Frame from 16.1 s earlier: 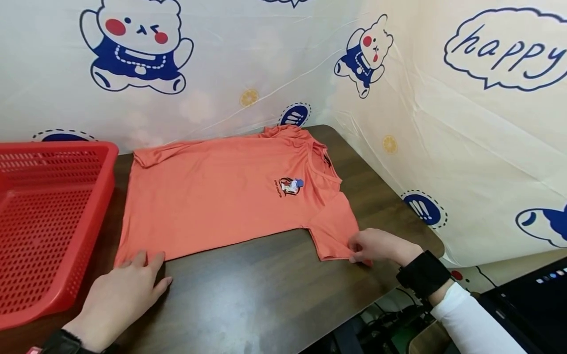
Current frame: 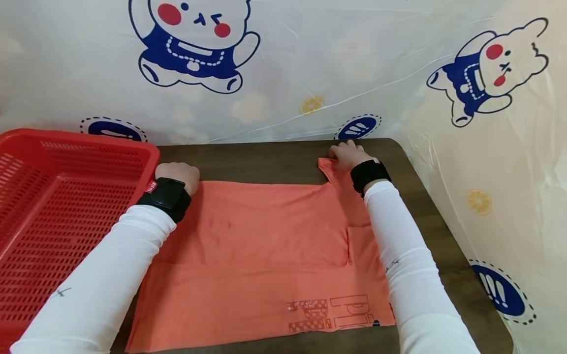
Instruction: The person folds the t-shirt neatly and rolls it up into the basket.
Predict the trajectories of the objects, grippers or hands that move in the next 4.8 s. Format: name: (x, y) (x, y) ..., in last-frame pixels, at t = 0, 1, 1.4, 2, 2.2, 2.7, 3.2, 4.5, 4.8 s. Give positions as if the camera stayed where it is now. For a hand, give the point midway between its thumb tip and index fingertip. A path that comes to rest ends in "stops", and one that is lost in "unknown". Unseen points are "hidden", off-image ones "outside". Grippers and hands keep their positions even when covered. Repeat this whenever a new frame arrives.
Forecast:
orange t-shirt: (275, 256) (280, 259) (281, 259) (292, 286) (292, 288) (292, 285) (292, 279) (284, 274) (284, 272)
right hand: (324, 162) (347, 162) (374, 184) (398, 249) (399, 264) (389, 291) (379, 312) (393, 208) (398, 208)

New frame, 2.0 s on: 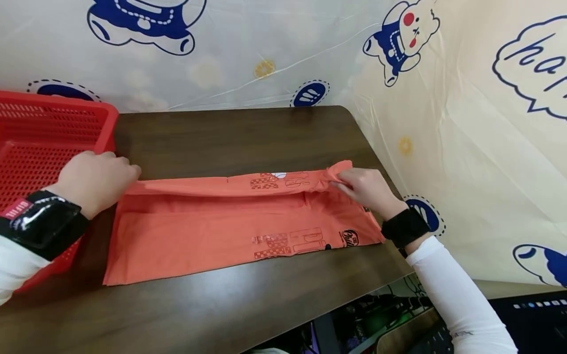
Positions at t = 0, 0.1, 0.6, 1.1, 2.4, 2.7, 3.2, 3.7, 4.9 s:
left hand: (110, 194) (109, 203) (115, 227) (184, 231) (176, 198) (175, 203) (174, 204) unknown
right hand: (335, 186) (336, 198) (331, 222) (325, 242) (338, 163) (342, 163) (343, 165) (319, 216) (314, 215)

